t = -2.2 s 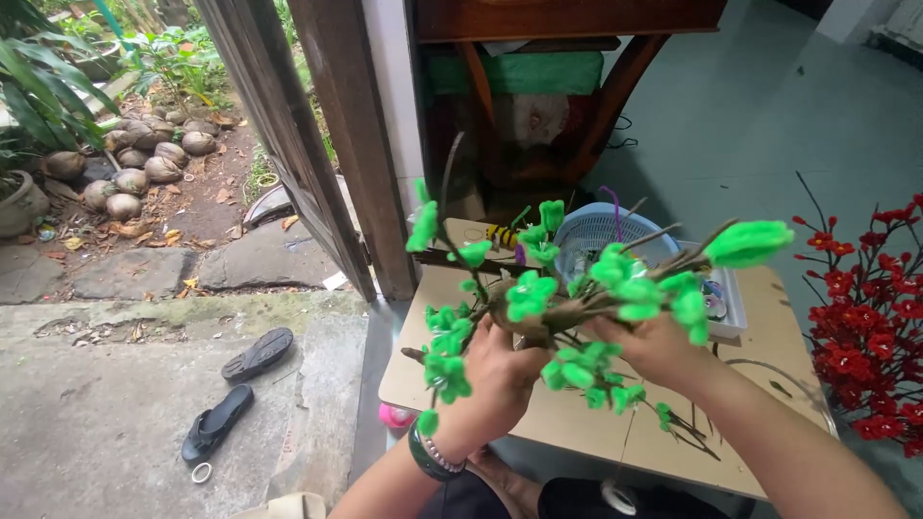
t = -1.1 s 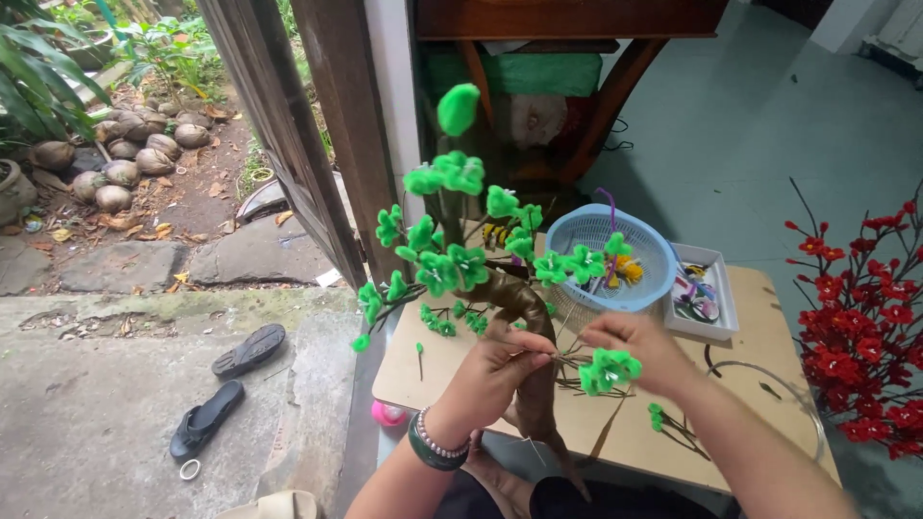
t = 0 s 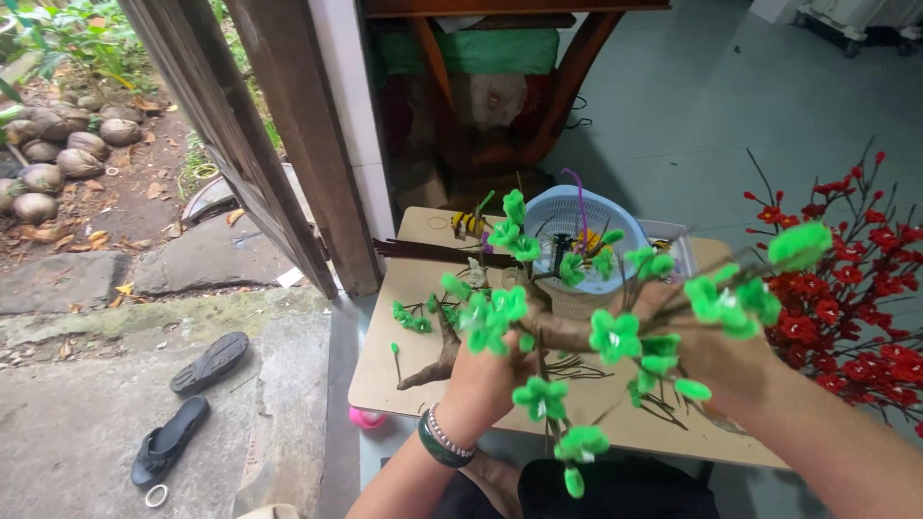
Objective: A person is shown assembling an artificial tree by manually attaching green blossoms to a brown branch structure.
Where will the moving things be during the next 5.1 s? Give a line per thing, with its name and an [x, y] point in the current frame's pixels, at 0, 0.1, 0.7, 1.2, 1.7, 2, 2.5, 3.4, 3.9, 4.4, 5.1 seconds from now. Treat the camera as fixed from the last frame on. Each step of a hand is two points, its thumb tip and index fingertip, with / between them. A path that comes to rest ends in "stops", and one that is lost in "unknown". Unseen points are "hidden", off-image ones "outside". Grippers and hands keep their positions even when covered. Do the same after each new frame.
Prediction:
artificial tree with brown trunk and green blossoms: [531, 324] [522, 309] [488, 306] [502, 324] [525, 324] [492, 295] [482, 302] [492, 297] [496, 319] [529, 318] [483, 307]
roll of brown floral tape: hidden hidden [516, 470] [525, 494] [584, 518] [549, 464] [522, 473] [559, 475] [550, 474] [553, 464] [582, 463]
left hand: [537, 357]/[522, 358] [544, 345]/[534, 348] [534, 357]/[518, 315] [542, 380]/[519, 400] [535, 371]/[536, 359] [532, 347]/[513, 331] [539, 374]/[536, 349] [514, 368]/[522, 333] [533, 382]/[516, 391] [513, 349]/[519, 340] [525, 376]/[515, 366]
right hand: [643, 346]/[642, 342] [640, 363]/[624, 342] [548, 392]/[544, 398] [567, 378]/[564, 400] [636, 349]/[626, 350] [552, 407]/[542, 395] [566, 395]/[548, 386] [548, 421]/[518, 394] [598, 377]/[569, 376] [629, 361]/[592, 358] [551, 403]/[527, 384]

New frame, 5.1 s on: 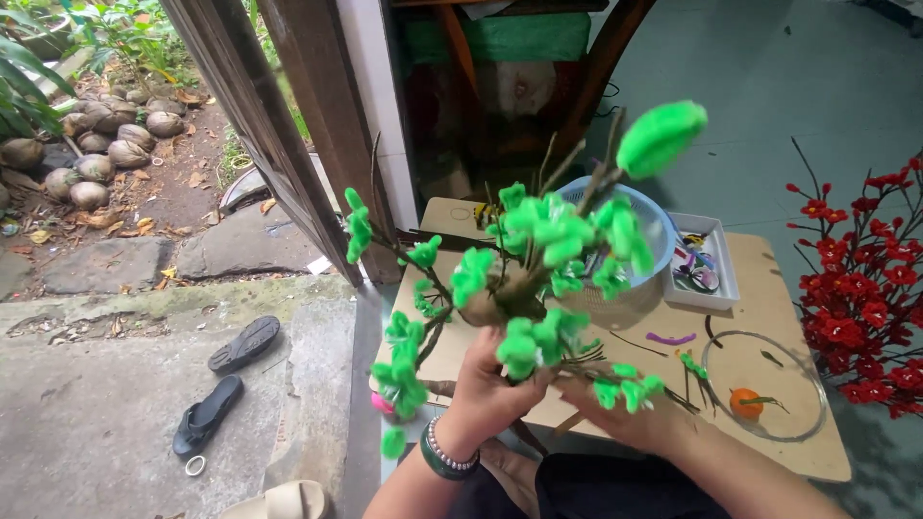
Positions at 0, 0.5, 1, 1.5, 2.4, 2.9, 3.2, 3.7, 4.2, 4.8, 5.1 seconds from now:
artificial tree with brown trunk and green blossoms: [508, 300] [553, 347] [517, 279] [538, 298] [507, 311] [530, 311] [530, 311] [484, 302] [519, 319] [523, 303] [515, 294]
roll of brown floral tape: [605, 461] [623, 462] hidden hidden [540, 477] hidden hidden hidden hidden [612, 454] [611, 455]
left hand: [549, 371]/[539, 360] [552, 382]/[552, 377] [527, 341]/[549, 314] [560, 345]/[554, 319] [557, 355]/[545, 353] [569, 371]/[567, 337] [568, 372]/[567, 340] [540, 345]/[543, 327] [558, 337]/[557, 312] [549, 350]/[558, 326] [549, 356]/[553, 338]
right hand: [575, 399]/[551, 379] [655, 375]/[657, 357] [597, 329]/[584, 332] [600, 306]/[584, 305] [553, 415]/[548, 418] [574, 370]/[579, 368] [577, 365]/[566, 357] [556, 382]/[553, 370] [587, 340]/[574, 344] [625, 322]/[615, 319] [622, 325]/[621, 323]

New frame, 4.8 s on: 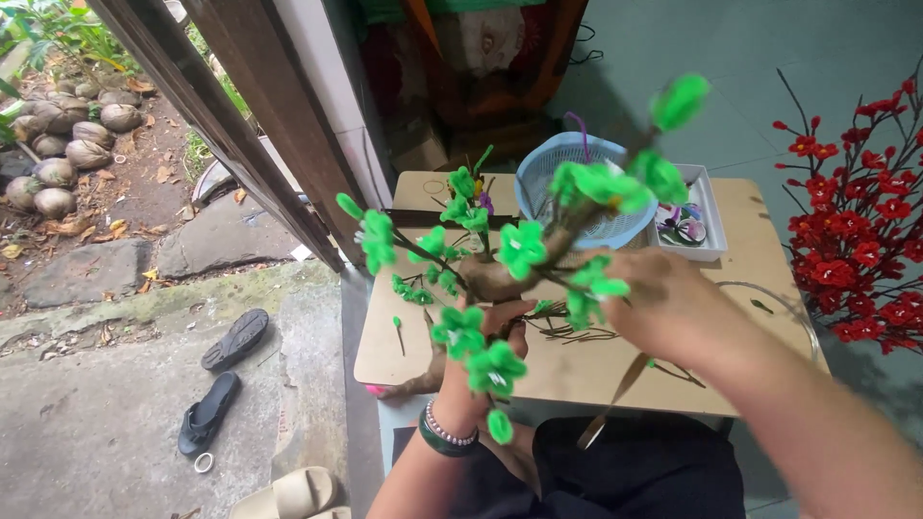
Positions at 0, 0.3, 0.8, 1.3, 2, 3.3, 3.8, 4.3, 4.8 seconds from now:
artificial tree with brown trunk and green blossoms: [493, 281] [482, 275] [483, 277] [456, 264] [468, 267] [478, 288] [492, 288] [489, 291] [450, 289]
roll of brown floral tape: [591, 432] [596, 426] [574, 465] [569, 465] [561, 465] [561, 438] hidden hidden hidden
left hand: [524, 328]/[532, 302] [522, 336]/[525, 318] [512, 332]/[529, 325] [489, 311]/[500, 306] [499, 318]/[516, 300] [486, 338]/[496, 330] [489, 340]/[496, 330] [492, 336]/[499, 325] [491, 323]/[483, 312]
right hand: [598, 294]/[589, 291] [600, 293]/[600, 290] [615, 274]/[595, 264] [564, 404]/[550, 401] [590, 301]/[573, 298] [594, 278]/[586, 291] [565, 247]/[542, 253] [575, 287]/[570, 266] [555, 391]/[537, 394]

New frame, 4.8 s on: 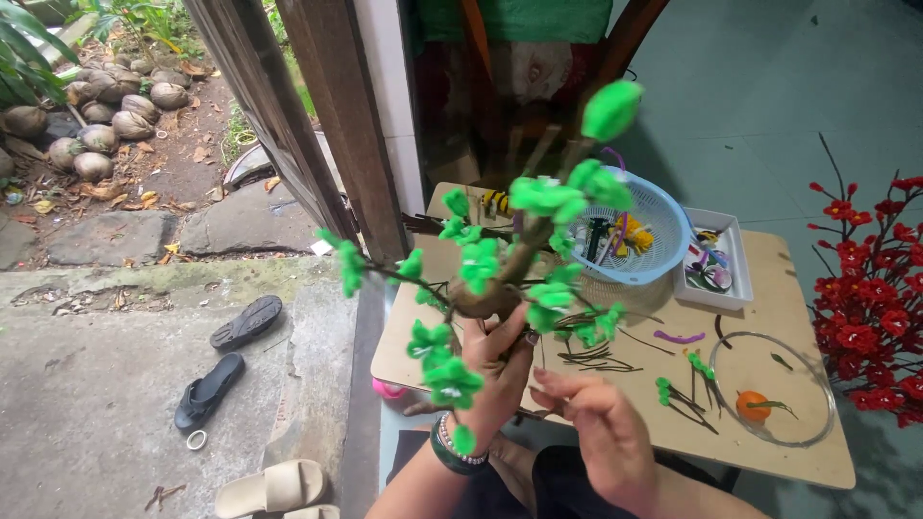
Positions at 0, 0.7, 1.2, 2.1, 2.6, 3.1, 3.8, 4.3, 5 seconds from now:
artificial tree with brown trunk and green blossoms: [490, 298] [533, 311] [548, 317] [507, 287] [548, 328] [557, 328] [500, 302] [556, 363] [499, 299]
left hand: [526, 337]/[521, 324] [555, 388]/[574, 380] [553, 379]/[570, 350] [553, 351]/[550, 310] [572, 397]/[590, 352] [567, 361]/[549, 363] [561, 366]/[554, 363] [551, 374]/[561, 332] [556, 372]/[547, 331]
right hand: [589, 410]/[569, 410] [615, 314]/[611, 347] [668, 359]/[644, 357] [587, 436]/[570, 428] [640, 337]/[620, 323] [630, 376]/[610, 365] [601, 406]/[573, 380] [653, 379]/[631, 374] [589, 425]/[556, 397]

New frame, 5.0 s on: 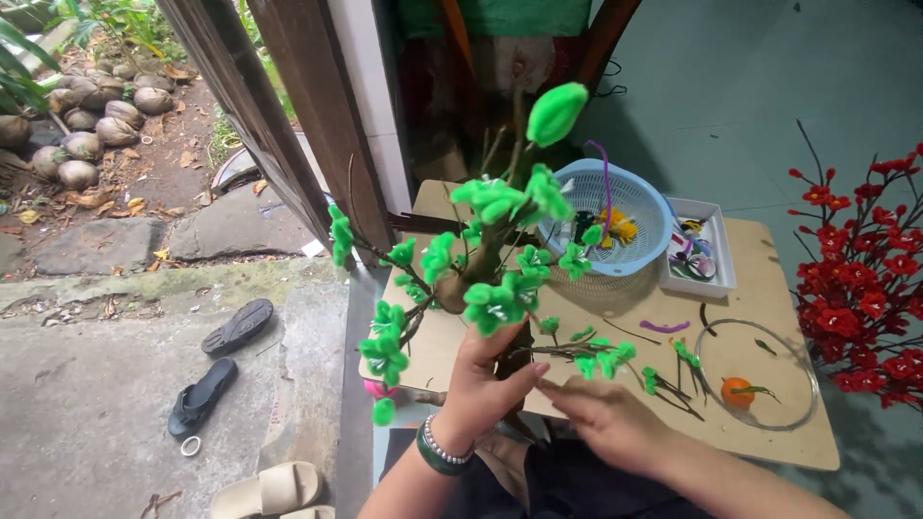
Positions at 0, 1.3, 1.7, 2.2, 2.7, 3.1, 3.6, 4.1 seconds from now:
artificial tree with brown trunk and green blossoms: [483, 296] [495, 302] [491, 305] [482, 309] [507, 311] [529, 324] [520, 292] [497, 308]
roll of brown floral tape: hidden hidden hidden [588, 435] [604, 445] [641, 449] [602, 442] [606, 439]
left hand: [541, 366]/[531, 325] [531, 356]/[528, 312] [509, 350]/[506, 304] [498, 355]/[489, 298] [523, 395]/[524, 332] [512, 372]/[530, 348] [517, 367]/[539, 328] [484, 369]/[472, 275]
right hand: [580, 418]/[546, 392] [553, 430]/[522, 401] [589, 377]/[577, 376] [641, 352]/[637, 347] [640, 315]/[639, 316] [675, 334]/[693, 359] [672, 324]/[661, 341] [656, 330]/[647, 333]

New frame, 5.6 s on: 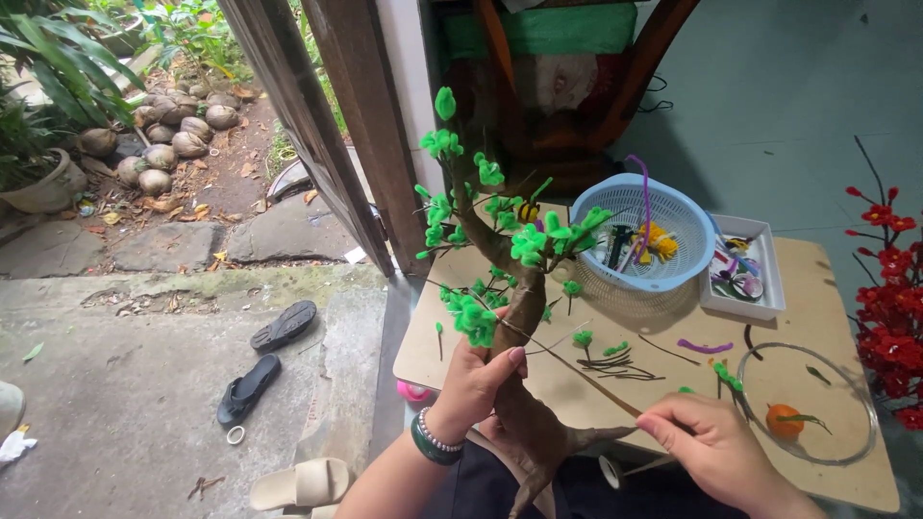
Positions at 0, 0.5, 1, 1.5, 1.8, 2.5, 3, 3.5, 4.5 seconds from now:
artificial tree with brown trunk and green blossoms: [525, 303] [540, 318] [503, 298] [514, 312] [529, 318] [568, 354] [548, 328] [560, 336] [551, 340]
roll of brown floral tape: [610, 471] [651, 480] [630, 466] [613, 454] [636, 471] [626, 461] hidden hidden hidden
left hand: [520, 351]/[514, 312] [519, 386]/[506, 337] [499, 358]/[483, 314] [491, 388]/[486, 333] [497, 400]/[506, 329] [531, 415]/[551, 354] [532, 391]/[530, 328] [537, 404]/[540, 338] [531, 423]/[539, 354]
right hand: [642, 422]/[648, 438] [679, 359]/[677, 377] [640, 391]/[658, 415] [617, 411]/[633, 429] [615, 393]/[631, 412] [603, 349]/[610, 332] [578, 392]/[565, 375] [586, 421]/[571, 391] [548, 421]/[553, 384]

